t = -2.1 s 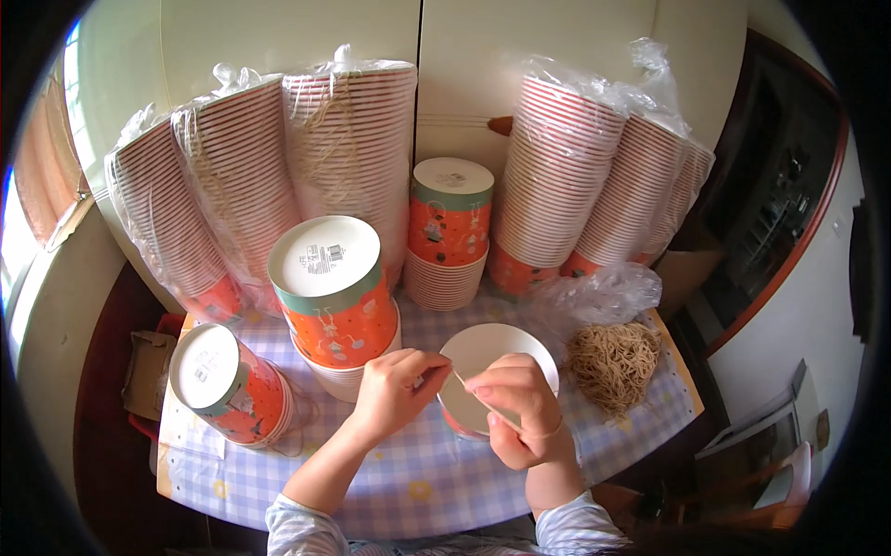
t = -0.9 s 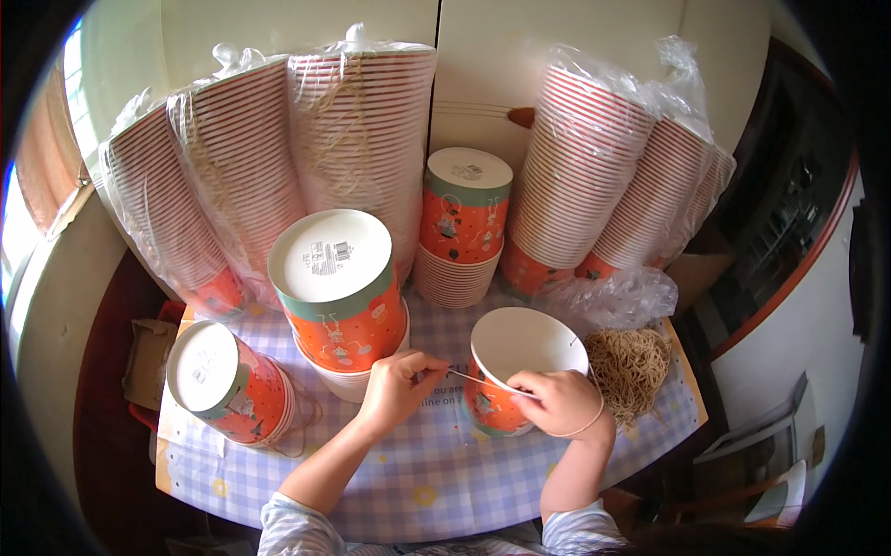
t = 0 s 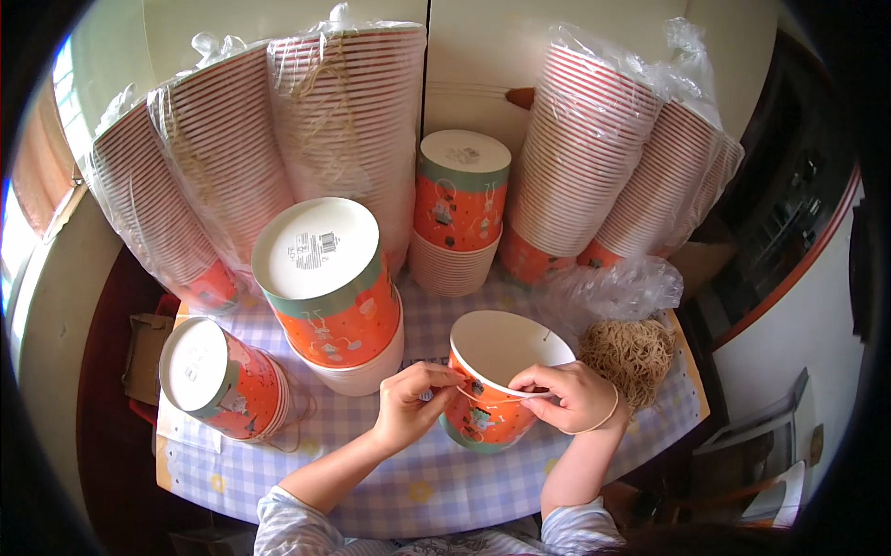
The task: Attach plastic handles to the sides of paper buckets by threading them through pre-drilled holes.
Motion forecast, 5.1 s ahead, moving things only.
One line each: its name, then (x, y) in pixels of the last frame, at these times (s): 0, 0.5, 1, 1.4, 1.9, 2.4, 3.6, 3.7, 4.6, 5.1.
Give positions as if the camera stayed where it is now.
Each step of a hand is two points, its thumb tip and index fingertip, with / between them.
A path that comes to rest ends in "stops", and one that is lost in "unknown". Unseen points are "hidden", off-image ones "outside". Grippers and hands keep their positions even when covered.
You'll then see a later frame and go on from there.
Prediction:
tan cord handle: (498, 400) (499, 403) (499, 404) (495, 406) (502, 410) (531, 447) (545, 431) (543, 431) (491, 408) (466, 379)
left hand: (454, 386)/(457, 379) (457, 386)/(461, 379) (456, 386)/(458, 378) (453, 389)/(452, 381) (454, 397)/(459, 388) (453, 422)/(461, 415) (487, 438)/(492, 416) (490, 437)/(496, 418) (464, 398)/(477, 398) (467, 404)/(467, 401)

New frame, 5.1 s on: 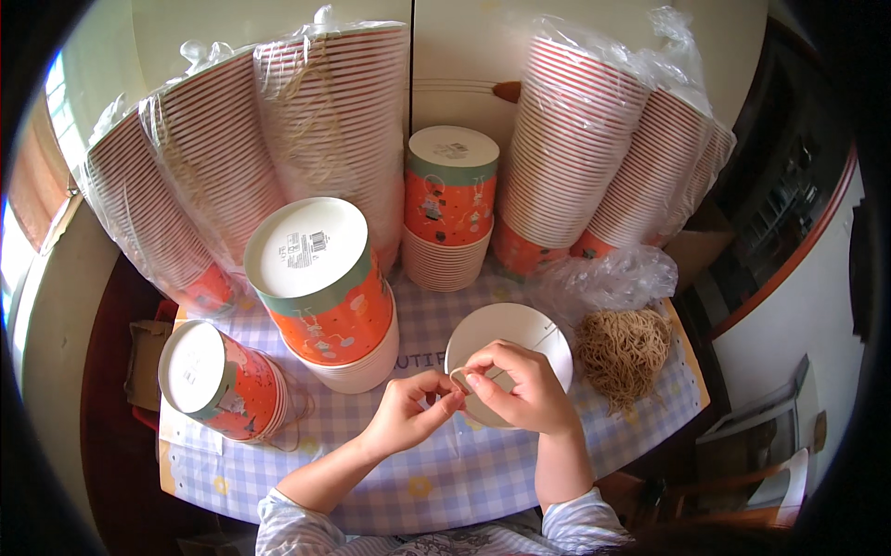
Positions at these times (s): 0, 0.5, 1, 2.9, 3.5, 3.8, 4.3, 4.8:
tan cord handle: (459, 373) (458, 385) (461, 383) (460, 388) (463, 392) (462, 392) (462, 383) (465, 377)
left hand: (462, 398)/(462, 395) (448, 381)/(447, 377) (432, 367)/(420, 341) (457, 387)/(454, 384) (455, 388)/(449, 381) (453, 389)/(447, 383) (457, 390)/(448, 382) (458, 387)/(455, 380)
right hand: (472, 378)/(470, 369) (467, 393)/(467, 380) (475, 388)/(481, 383) (470, 408)/(463, 401) (471, 389)/(481, 386) (470, 386)/(483, 385) (471, 382)/(482, 381) (471, 380)/(480, 374)

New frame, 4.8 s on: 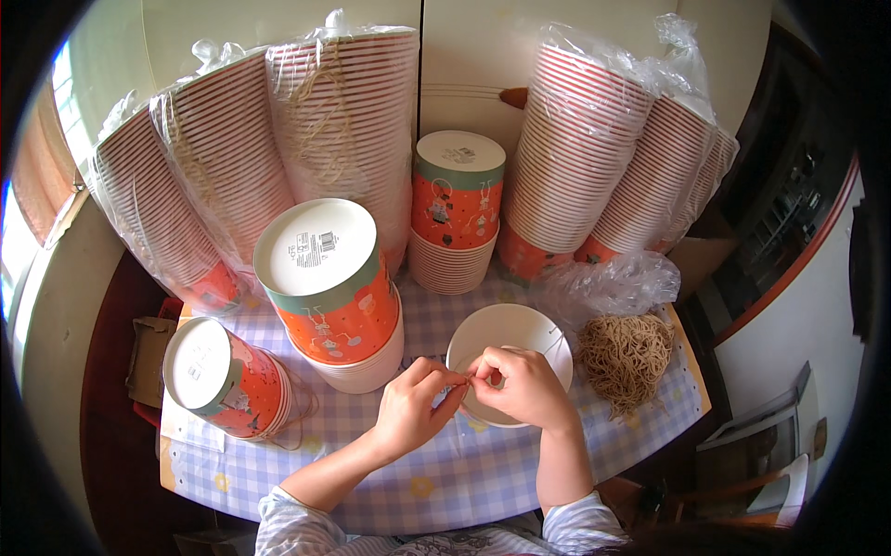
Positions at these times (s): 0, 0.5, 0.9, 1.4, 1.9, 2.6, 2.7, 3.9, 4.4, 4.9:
tan cord handle: (469, 378) (461, 386) (461, 389) (467, 389) (473, 376) (470, 385) (470, 385) (443, 387) (446, 385) (448, 381)
left hand: (463, 388)/(459, 381) (453, 378)/(454, 370) (457, 382)/(455, 377) (461, 390)/(454, 387) (466, 400)/(463, 392) (459, 397)/(460, 390) (457, 396)/(459, 389) (432, 385)/(434, 387) (436, 399)/(432, 388) (441, 389)/(438, 381)
right hand: (475, 381)/(484, 376) (473, 379)/(482, 372) (469, 384)/(477, 372) (468, 390)/(472, 371) (483, 372)/(481, 367) (477, 374)/(472, 369) (477, 374)/(472, 370) (451, 387)/(450, 381) (455, 380)/(452, 375) (453, 379)/(451, 373)

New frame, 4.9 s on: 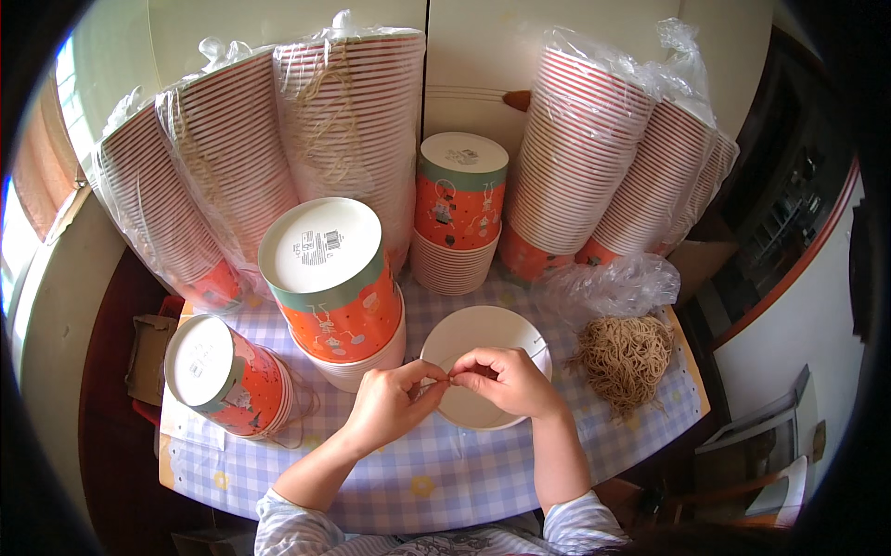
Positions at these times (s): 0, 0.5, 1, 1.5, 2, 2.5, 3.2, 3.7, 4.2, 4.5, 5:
orange paper bucket: (486, 364) (486, 364) (486, 364) (486, 364) (486, 364) (486, 364) (486, 364) (483, 374) (484, 314) stops
tan cord handle: (450, 379) (446, 377) (445, 383) (449, 384) (455, 381) (462, 387) (485, 395) (433, 424) (453, 362) (459, 366) (453, 378)
left hand: (442, 388)/(440, 380) (439, 380)/(437, 373) (437, 376)/(435, 371) (440, 378)/(438, 375) (441, 382)/(438, 371) (453, 396)/(450, 389) (437, 397)/(436, 391) (422, 415)/(420, 407) (452, 383)/(450, 374) (447, 387)/(448, 380) (454, 396)/(458, 389)
right hand: (455, 378)/(452, 372) (453, 381)/(451, 375) (454, 384)/(454, 377) (457, 385)/(463, 382) (462, 376)/(468, 375) (462, 378)/(468, 360) (499, 395)/(496, 374) (430, 472)/(446, 453) (471, 394)/(475, 377) (472, 386)/(473, 383) (464, 400)/(465, 398)

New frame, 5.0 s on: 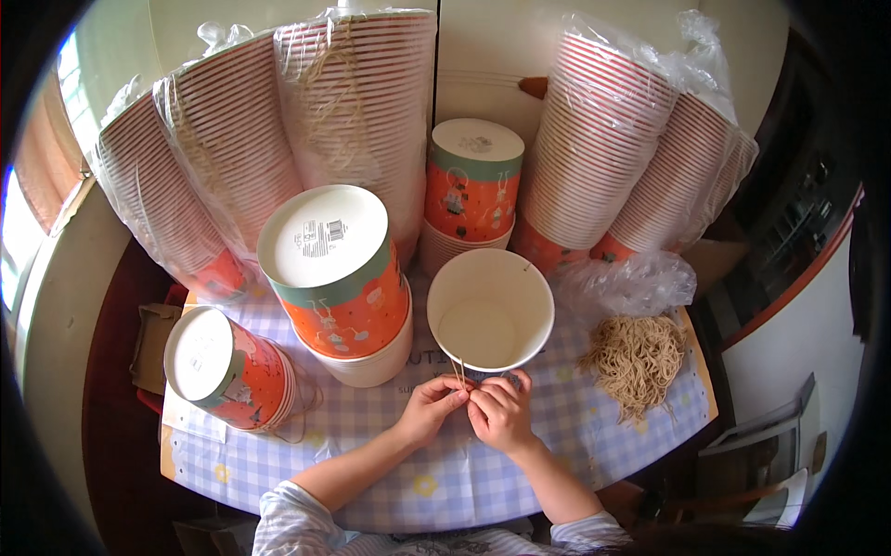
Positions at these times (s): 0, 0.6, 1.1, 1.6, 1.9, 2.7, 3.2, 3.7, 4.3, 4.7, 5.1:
orange paper bucket: (490, 313) (487, 315) (491, 317) (492, 321) (484, 321) (495, 331) (491, 330) (490, 333) (429, 436) (280, 429) (193, 344)
tan cord handle: (461, 375) (462, 380) (461, 391) (466, 397) (475, 394) (465, 401) (464, 402) (473, 401) (461, 421) hidden hidden
left hand: (461, 394)/(466, 387) (462, 397)/(464, 395) (449, 374)/(453, 375) (456, 381)/(460, 382) (469, 390)/(470, 389) (461, 383)/(453, 381) (461, 381)/(453, 380) (438, 369)/(446, 351) (364, 393)/(363, 384) (205, 363)/(213, 356) (145, 342)/(155, 315)
right hand: (471, 398)/(473, 396) (474, 403)/(477, 402) (475, 411)/(481, 415) (474, 416)/(485, 418) (470, 412)/(483, 415) (466, 425)/(483, 433) (465, 424)/(483, 433) (470, 423)/(486, 428) (499, 467)/(514, 452) (388, 420)/(402, 385) (229, 254)/(247, 253)

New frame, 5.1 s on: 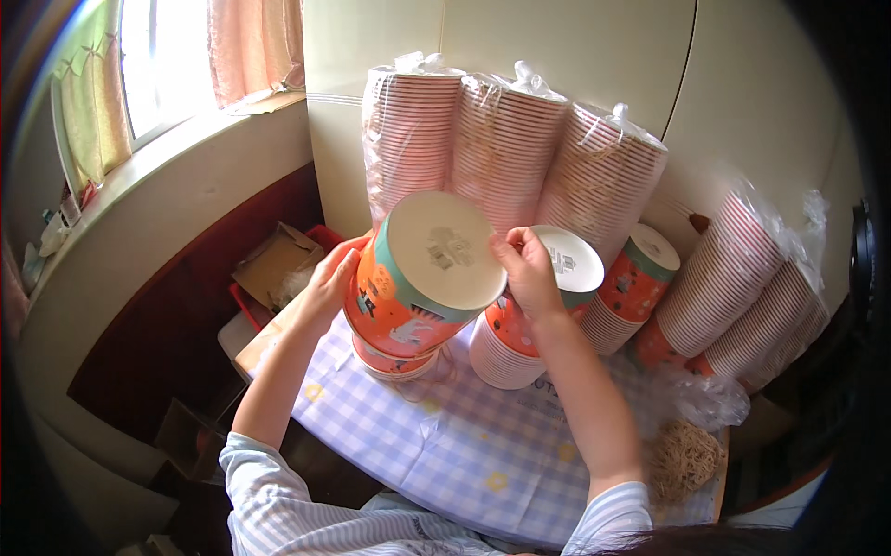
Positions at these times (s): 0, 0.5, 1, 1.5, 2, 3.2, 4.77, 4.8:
orange paper bucket: (422, 278) (385, 289) (388, 298) (387, 305) (392, 307) (475, 323) stops
orange paper bucket: (554, 285) (554, 285) (554, 285) (554, 285) (554, 285) (548, 288) (653, 308) (653, 328)
left hand: (358, 252)/(371, 238) (366, 313)/(353, 264) (373, 323)/(357, 275) (374, 327)/(359, 283) (371, 328)/(356, 288) (538, 304)/(537, 285) (589, 348)/(585, 332) (588, 353)/(586, 337)
right hand: (493, 235)/(505, 242) (439, 258)/(450, 259) (439, 268)/(447, 271) (439, 272)/(447, 275) (441, 279)/(442, 288) (534, 422)/(544, 399) (523, 397)/(546, 370) (529, 403)/(551, 377)

